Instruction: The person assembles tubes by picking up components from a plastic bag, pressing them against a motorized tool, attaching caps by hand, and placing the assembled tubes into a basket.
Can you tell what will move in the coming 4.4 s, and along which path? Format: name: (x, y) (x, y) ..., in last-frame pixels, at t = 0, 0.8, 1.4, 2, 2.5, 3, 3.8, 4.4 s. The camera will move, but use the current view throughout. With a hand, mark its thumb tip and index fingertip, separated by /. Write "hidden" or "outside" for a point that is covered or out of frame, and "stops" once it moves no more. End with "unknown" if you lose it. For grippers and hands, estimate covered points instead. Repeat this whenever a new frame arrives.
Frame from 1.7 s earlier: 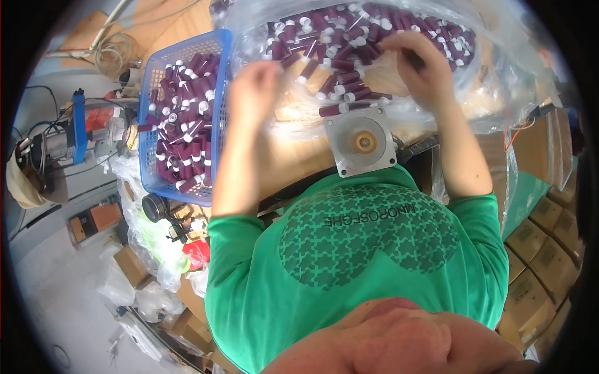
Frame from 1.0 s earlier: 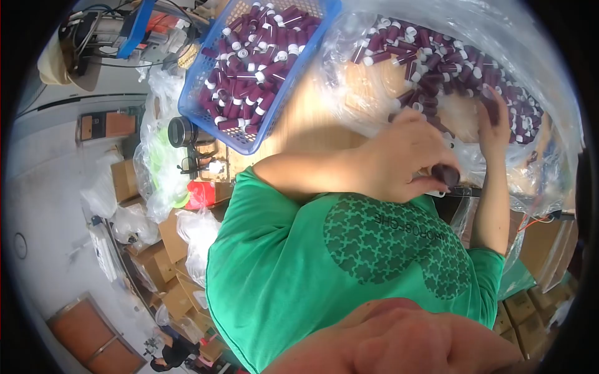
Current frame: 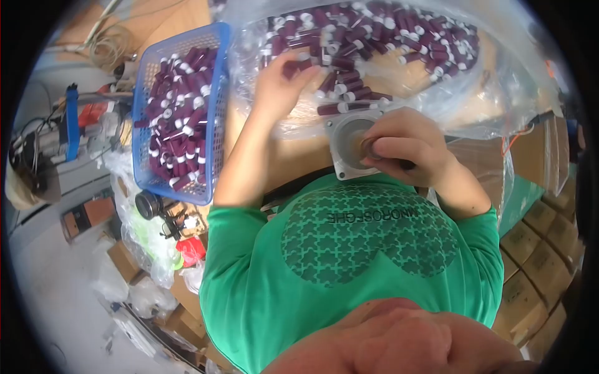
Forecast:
bunch of purple tubes: (386, 154) (480, 169) hidden hidden hidden hidden hidden hidden
bunch of purple tubes: (298, 65) (361, 153) (367, 199) (358, 156) (296, 79) (303, 84) (244, 122) hidden
bunch of purple tubes: hidden hidden hidden hidden (419, 70) (382, 154) (377, 125) (360, 169)
left hand: (316, 72)/(310, 58) (374, 163)/(377, 136) (375, 205)/(405, 186) (366, 163)/(373, 136) (312, 81)/(303, 72) (329, 97)/(323, 76) (280, 126)/(245, 105) (327, 117)/(329, 102)
right hand: (370, 160)/(377, 146) (492, 165)/(499, 134) (400, 208)/(385, 188) (399, 28)/(400, 23) (407, 75)/(408, 57) (373, 168)/(365, 142) (379, 143)/(384, 104) (362, 183)/(362, 143)

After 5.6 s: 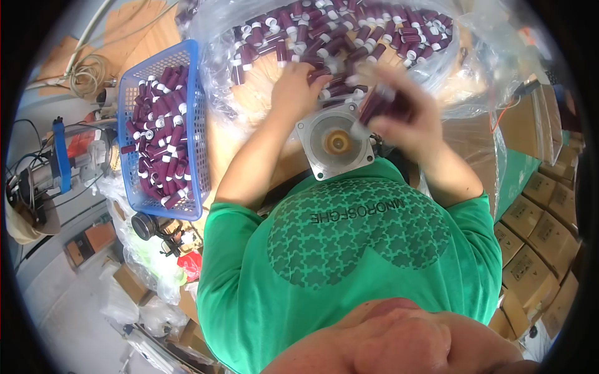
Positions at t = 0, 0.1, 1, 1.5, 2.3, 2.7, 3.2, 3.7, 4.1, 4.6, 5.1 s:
bunch of purple tubes: (382, 105) (363, 144) (424, 99) (418, 103) (426, 202) (429, 156) (398, 162) (340, 110) (358, 140) (359, 135) hidden
bunch of purple tubes: (318, 77) (318, 79) (335, 149) hidden hidden hidden hidden hidden hidden hidden hidden
left hand: (323, 77)/(308, 67) (328, 81)/(311, 73) (356, 158)/(349, 130) (179, 116)/(151, 107) (376, 234)/(393, 213) (396, 202)/(411, 194) (380, 201)/(396, 194) (336, 144)/(306, 110) (337, 358)/outside (408, 319)/(406, 364) (395, 178)/(422, 168)
right hand: (368, 116)/(365, 77) (353, 149)/(347, 123) (416, 111)/(423, 70) (401, 121)/(397, 79) (412, 231)/(402, 211) (433, 196)/(429, 167) (402, 175)/(379, 167) (325, 139)/(325, 105) (342, 156)/(342, 123) (354, 152)/(351, 124) (487, 90)/(516, 59)

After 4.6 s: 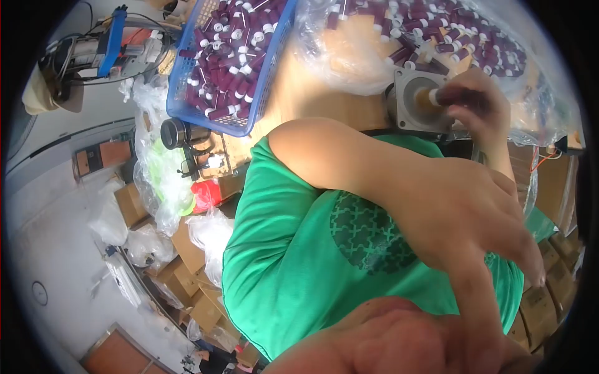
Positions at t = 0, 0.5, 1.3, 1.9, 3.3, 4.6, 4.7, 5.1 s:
clear plastic bag of purple tubes: (431, 39) (431, 39) (429, 13) (411, 6) (472, 23) stops
purple tube with white cap: hidden hidden hidden hidden hidden (438, 102) (446, 104) (396, 65)
bunch of purple tubes: hidden hidden hidden hidden hidden (486, 76) (485, 74) (461, 95)
left hand: (481, 275)/(487, 318) (500, 125)/(523, 119) (394, 75)/(391, 30) (400, 74)/(399, 29) unknown

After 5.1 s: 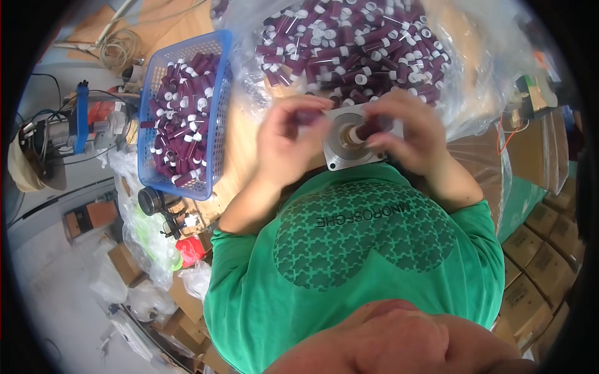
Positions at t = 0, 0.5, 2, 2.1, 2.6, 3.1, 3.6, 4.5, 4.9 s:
bunch of purple tubes: (373, 127) (363, 145) (388, 134) (440, 100) hidden hidden hidden hidden hidden
bunch of purple tubes: hidden (317, 102) (285, 128) (313, 138) (342, 146) (344, 143) hidden hidden hidden
bunch of purple tubes: hidden hidden hidden hidden (422, 75) (426, 82) (406, 94) (411, 95) (368, 140)
purple tube with white cap: hidden hidden hidden hidden hidden hidden (276, 76) (358, 137) (259, 102)
left hand: (327, 124)/(317, 104) (317, 110)/(323, 96) (310, 142)/(306, 112) (327, 143)/(334, 122) (352, 143)/(363, 127) (355, 148)/(353, 124) (268, 83)/(255, 76) (364, 147)/(362, 122) (268, 101)/(268, 92)
right hand: (372, 138)/(368, 105) (363, 149)/(349, 134) (370, 131)/(379, 125) (414, 91)/(423, 84) (409, 74)/(411, 66) (414, 83)/(417, 67) (400, 102)/(398, 82) (408, 102)/(406, 80) (358, 148)/(348, 126)

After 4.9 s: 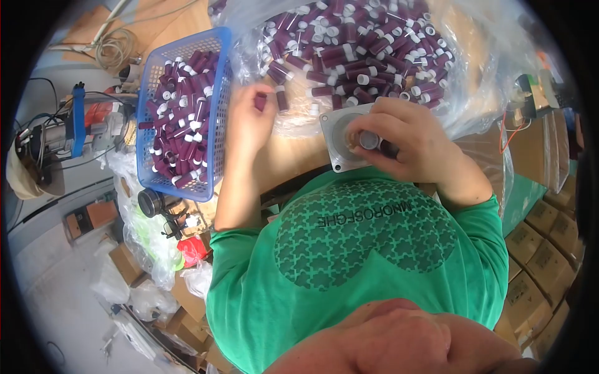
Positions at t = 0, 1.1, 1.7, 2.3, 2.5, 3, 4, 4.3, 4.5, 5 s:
bunch of purple tubes: (376, 143) (412, 135) (422, 122) (398, 218) (403, 229) (388, 160) (412, 106) (472, 167) hidden hidden
purple tube with white cap: (260, 101) (364, 180) hidden hidden hidden hidden hidden hidden hidden hidden
purple tube with white cap: hidden hidden hidden hidden hidden (351, 154) (348, 133) (366, 144) (360, 151) hidden
purple tube with white cap: hidden hidden hidden hidden hidden hidden hidden hidden (411, 94) (406, 114)
left hand: (270, 100)/(269, 91) (363, 175)/(386, 155) (275, 134)/(267, 102) (376, 238)/(391, 235) (374, 247)/(387, 244) (374, 176)/(370, 141) (358, 145)/(361, 102) (367, 152)/(377, 114) (359, 151)/(370, 132) (298, 70)/(277, 65)
right hand: (365, 151)/(356, 129) (396, 154)/(393, 136) (419, 135)/(403, 100) (419, 235)/(392, 221) (421, 244)/(394, 235) (376, 182)/(380, 147) (405, 107)/(406, 80) (478, 150)/(480, 121) (414, 98)/(408, 83) (388, 122)/(394, 93)

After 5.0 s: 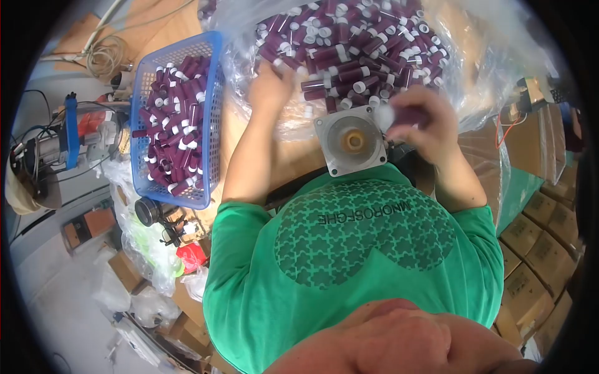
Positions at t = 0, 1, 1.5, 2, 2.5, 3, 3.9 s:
purple tube with white cap: (277, 68) (361, 145) hidden hidden hidden hidden hidden
bunch of purple tubes: hidden (435, 83) (401, 85) (374, 145) (391, 79) (393, 109) (442, 100)
purple tube with white cap: hidden hidden hidden (286, 85) (364, 144) hidden hidden
bunch of purple tubes: hidden hidden hidden hidden hidden (318, 93) (353, 147)
left hand: (291, 72)/(270, 68) (364, 153)/(364, 128) (205, 103)/(178, 99) (302, 97)/(295, 82) (369, 157)/(371, 129) (324, 92)/(316, 85) (368, 152)/(364, 129)
right hand: (385, 125)/(390, 97) (423, 82)/(419, 70) (387, 96)/(390, 65) (361, 151)/(357, 134) (388, 81)/(384, 66) (375, 122)/(380, 87) (435, 104)/(444, 72)

